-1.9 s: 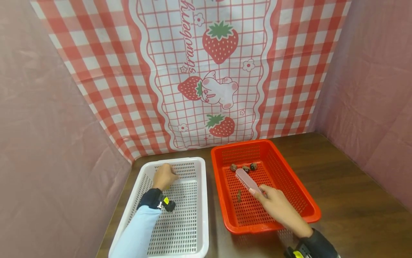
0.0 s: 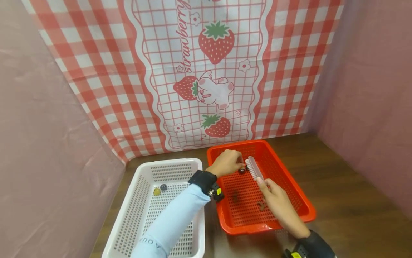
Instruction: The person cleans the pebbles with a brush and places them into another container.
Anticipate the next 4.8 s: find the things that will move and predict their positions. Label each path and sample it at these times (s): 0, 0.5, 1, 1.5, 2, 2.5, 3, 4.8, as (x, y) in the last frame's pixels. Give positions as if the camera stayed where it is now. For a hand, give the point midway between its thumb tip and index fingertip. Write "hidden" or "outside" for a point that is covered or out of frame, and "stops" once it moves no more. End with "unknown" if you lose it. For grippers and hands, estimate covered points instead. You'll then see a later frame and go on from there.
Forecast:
pink scrubbing brush: (254, 170) (253, 170) (254, 170) (258, 167) (250, 172) (249, 173) stops
dark reddish-black round pebble: (242, 171) (241, 171) (240, 171) (240, 171) (240, 173) (240, 176) (234, 169) hidden
right hand: (261, 183) (260, 184) (261, 183) (265, 182) (258, 184) (253, 189) (253, 189) (251, 186)

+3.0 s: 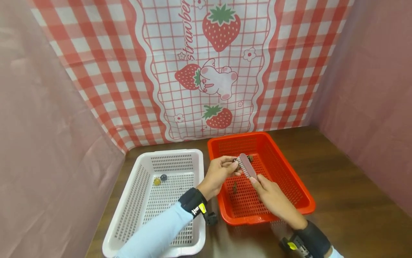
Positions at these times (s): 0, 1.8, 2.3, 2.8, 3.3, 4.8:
dark reddish-black round pebble: (236, 161) hidden (241, 172) (239, 170) (239, 164) (245, 175)

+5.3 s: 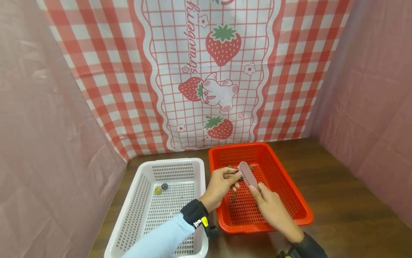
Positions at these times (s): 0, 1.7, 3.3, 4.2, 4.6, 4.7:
dark reddish-black round pebble: (239, 176) (235, 172) (246, 182) (237, 173) (237, 173) (234, 169)

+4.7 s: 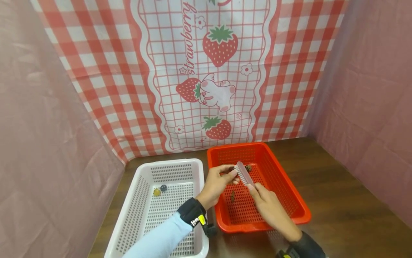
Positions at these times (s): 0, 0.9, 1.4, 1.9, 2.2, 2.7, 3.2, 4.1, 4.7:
dark reddish-black round pebble: (232, 170) (237, 173) (239, 176) (244, 183) (236, 175) stops

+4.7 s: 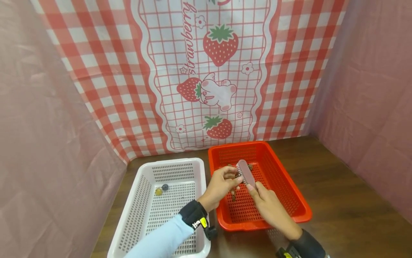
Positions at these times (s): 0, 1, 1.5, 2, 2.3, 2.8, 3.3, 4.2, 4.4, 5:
dark reddish-black round pebble: (238, 176) (240, 177) (239, 179) (238, 174) (240, 178) (237, 173) (236, 172) (221, 166) (216, 166) (205, 164)
left hand: (245, 173) (246, 173) (245, 176) (243, 173) (245, 173) (245, 173) (244, 171) (229, 166) (223, 165) (213, 164)

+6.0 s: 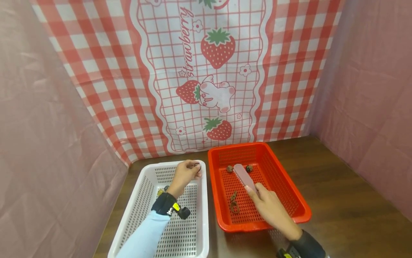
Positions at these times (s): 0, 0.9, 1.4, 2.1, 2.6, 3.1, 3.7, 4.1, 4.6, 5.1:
dark reddish-black round pebble: (196, 165) (190, 166) (185, 167) (183, 166) (180, 168) (177, 170) (175, 173) (172, 177) hidden hidden
left hand: (204, 165) (197, 166) (193, 167) (190, 165) (186, 166) (184, 170) (180, 175) (177, 179) (174, 180) (172, 182)

